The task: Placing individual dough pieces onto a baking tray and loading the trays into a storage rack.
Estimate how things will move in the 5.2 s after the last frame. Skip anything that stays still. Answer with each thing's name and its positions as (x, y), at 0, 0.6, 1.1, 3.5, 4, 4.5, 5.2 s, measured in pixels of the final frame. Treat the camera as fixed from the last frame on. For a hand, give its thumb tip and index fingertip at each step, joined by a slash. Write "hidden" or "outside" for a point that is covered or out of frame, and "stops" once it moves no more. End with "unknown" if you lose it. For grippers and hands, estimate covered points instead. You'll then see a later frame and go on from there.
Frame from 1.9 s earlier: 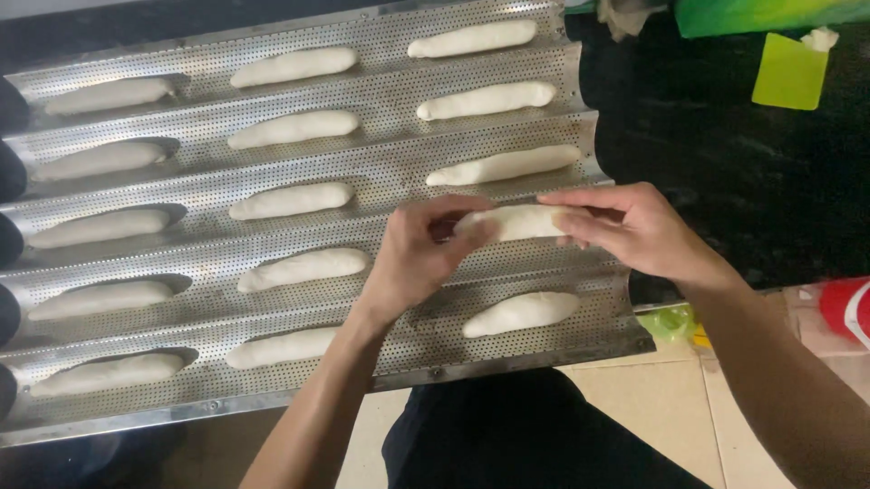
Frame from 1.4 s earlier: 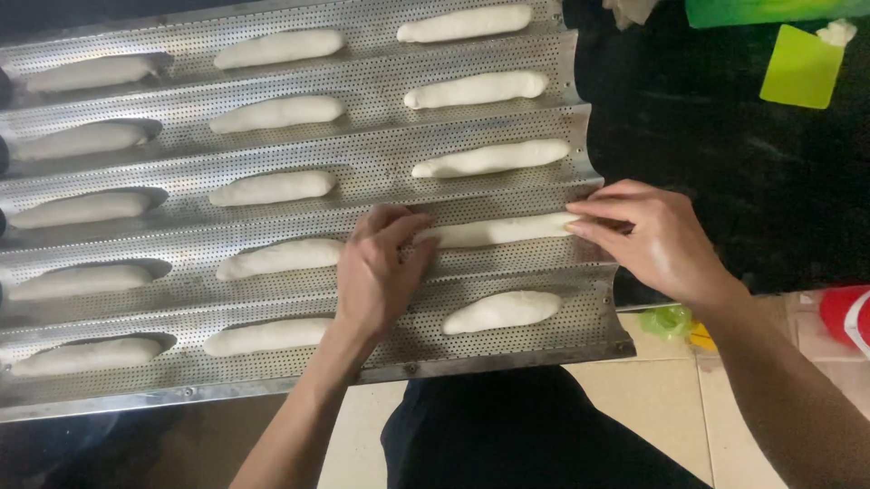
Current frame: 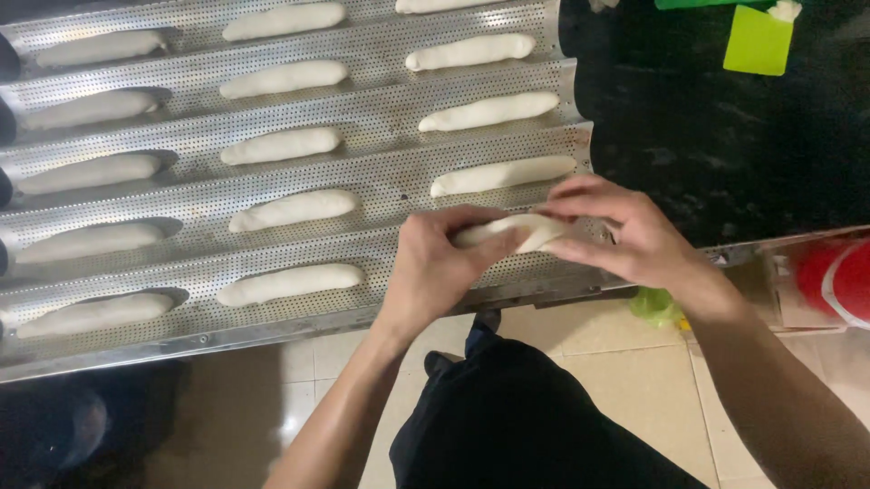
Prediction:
perforated metal baguette tray: (285, 163) (285, 163) (285, 163) (93, 215) (173, 338) (211, 356) (228, 413)
white dough piece: (517, 231) (526, 239) (516, 246) (257, 389) stops
left hand: (528, 240)/(510, 224) (453, 250)/(457, 242) (450, 260)/(450, 253) (38, 455)/(80, 433) outside outside/(304, 487) outside
right hand: (556, 248)/(536, 211) (593, 235)/(582, 217) (582, 241)/(579, 218) unknown

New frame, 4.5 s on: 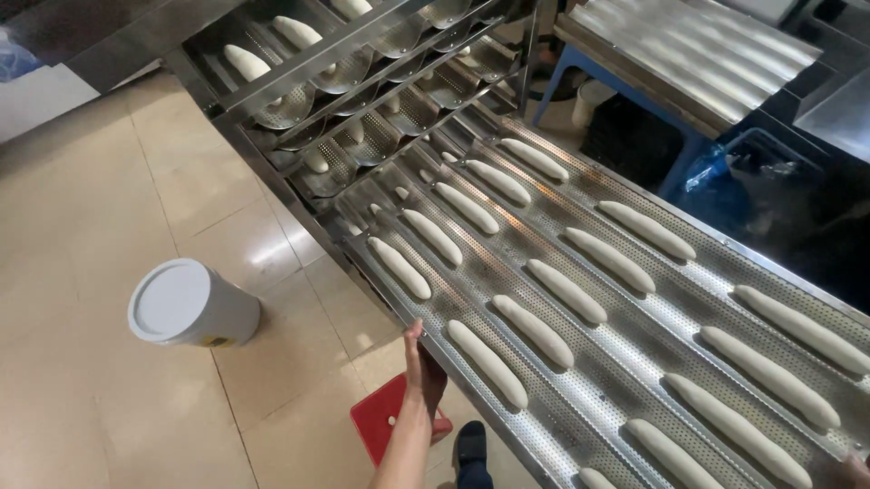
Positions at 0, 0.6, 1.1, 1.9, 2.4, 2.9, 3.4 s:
perforated metal baguette tray: (578, 302) (518, 289) (449, 231) hidden hidden hidden hidden
left hand: (410, 324)/(432, 323) (363, 293)/(346, 304) (333, 285)/(325, 298) unknown

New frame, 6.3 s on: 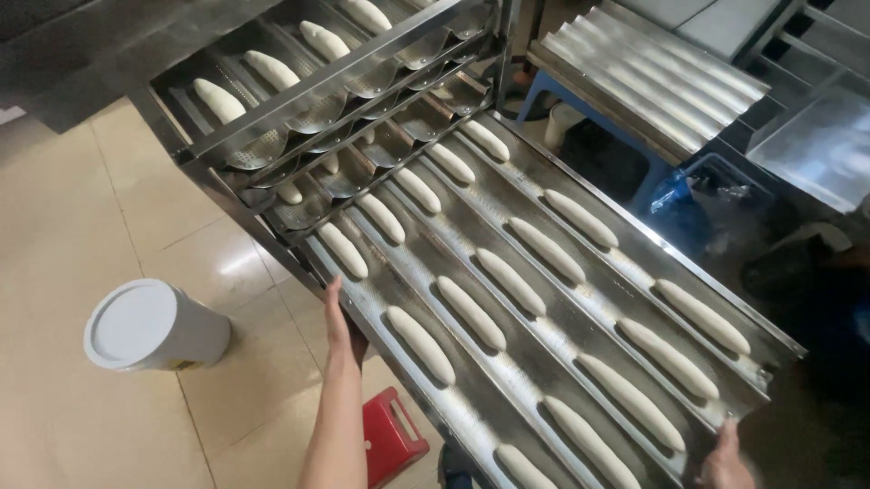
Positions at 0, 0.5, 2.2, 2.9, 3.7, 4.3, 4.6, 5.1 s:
perforated metal baguette tray: (517, 292) (452, 219) hidden hidden hidden hidden hidden hidden
perforated metal baguette tray: hidden hidden (589, 265) (478, 484) outside stops
white dough piece: hidden hidden (511, 68) (511, 68) (511, 68) outside outside outside
left hand: (338, 269)/(344, 276) (324, 257)/(311, 260) (358, 243)/(372, 229) (297, 296)/(323, 302) (546, 485)/outside (820, 389)/(822, 385) outside outside
right hand: (723, 431)/(729, 436) (509, 218)/(506, 241) unknown

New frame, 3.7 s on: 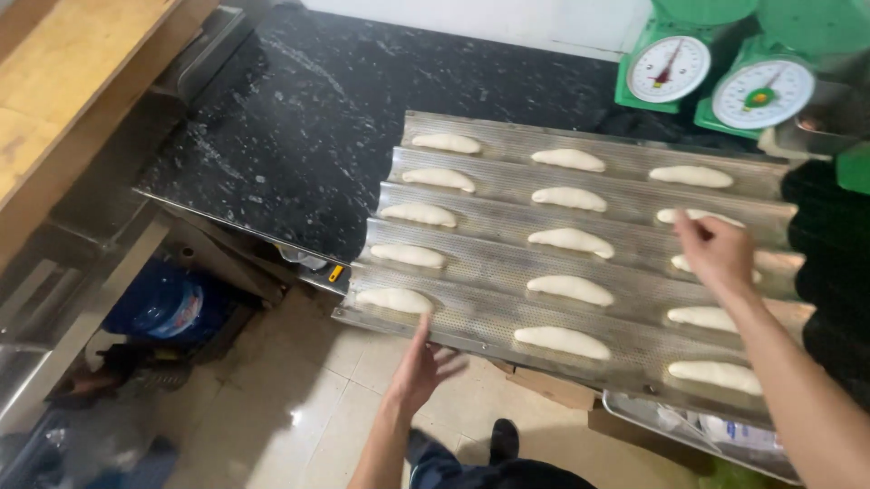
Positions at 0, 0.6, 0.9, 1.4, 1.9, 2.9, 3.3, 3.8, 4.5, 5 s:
white dough piece: (446, 143) (418, 128) (407, 115) (433, 106) (445, 133) stops
left hand: (430, 324)/(450, 330) (371, 142)/(373, 138) (419, 101)/(422, 114) (432, 108)/(434, 106) (425, 134)/(419, 128) (420, 145)/(423, 143) (408, 157)/(411, 154) (398, 156)/(398, 152) (403, 194)/(405, 191) (399, 187)/(403, 184)
right hand: (677, 215)/(685, 244) (424, 140)/(421, 130) (412, 135)/(425, 130) (441, 121)/(446, 112) (476, 140)/(477, 131) (426, 161)/(432, 150) (444, 164)/(443, 155) (444, 165)/(444, 159) (421, 202)/(424, 191) (438, 199)/(439, 188)

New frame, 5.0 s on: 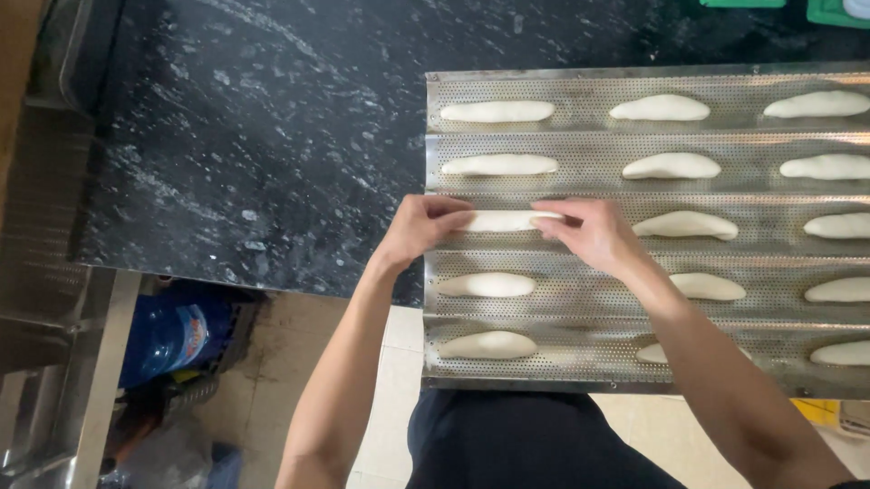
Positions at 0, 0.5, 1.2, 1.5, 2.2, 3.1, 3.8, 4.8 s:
white dough piece: (488, 345) (488, 345) (488, 345) (488, 345) (488, 345) (503, 355) (506, 354) (499, 348)
left hand: (480, 221)/(475, 207) (466, 226)/(443, 211) (477, 273)/(481, 287) (499, 300)/(491, 280) (458, 291)/(452, 275) (505, 362)/(503, 359) (474, 371)/(473, 344) (483, 312)/(478, 301)
right hand: (541, 231)/(533, 211) (550, 231)/(546, 219) (474, 307)/(470, 288) (506, 312)/(506, 282) (553, 298)/(552, 284) (501, 383)/(496, 352) (552, 372)/(549, 345) (633, 287)/(631, 270)

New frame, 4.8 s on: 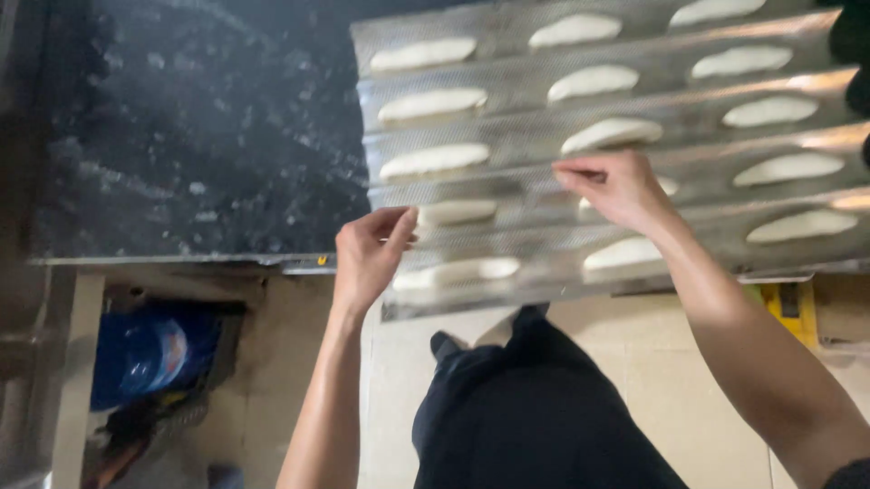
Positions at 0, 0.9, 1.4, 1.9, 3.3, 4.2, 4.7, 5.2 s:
white dough piece: (575, 30) (590, 19) (604, 4) (597, 24) stops
white dough piece: (593, 83) (593, 83) (593, 83) (593, 83) (609, 68) (620, 59) stops
white dough piece: (612, 134) (612, 134) (612, 134) (612, 134) (612, 134) (578, 137) (617, 124) (606, 132)
left hand: (416, 212)/(414, 210) (595, 9)/(572, 14) outside/(566, 3) (550, 33)/(541, 29) (573, 66)/(566, 63) (601, 97)/(590, 108) (644, 106)/(625, 104) (596, 121)/(581, 120)
right hand: (561, 179)/(558, 165) (607, 26)/(596, 7) outside (653, 8)/outside (667, 55)/(656, 44) (600, 142)/(593, 139) (647, 128)/(635, 111) (654, 124)/(644, 113)

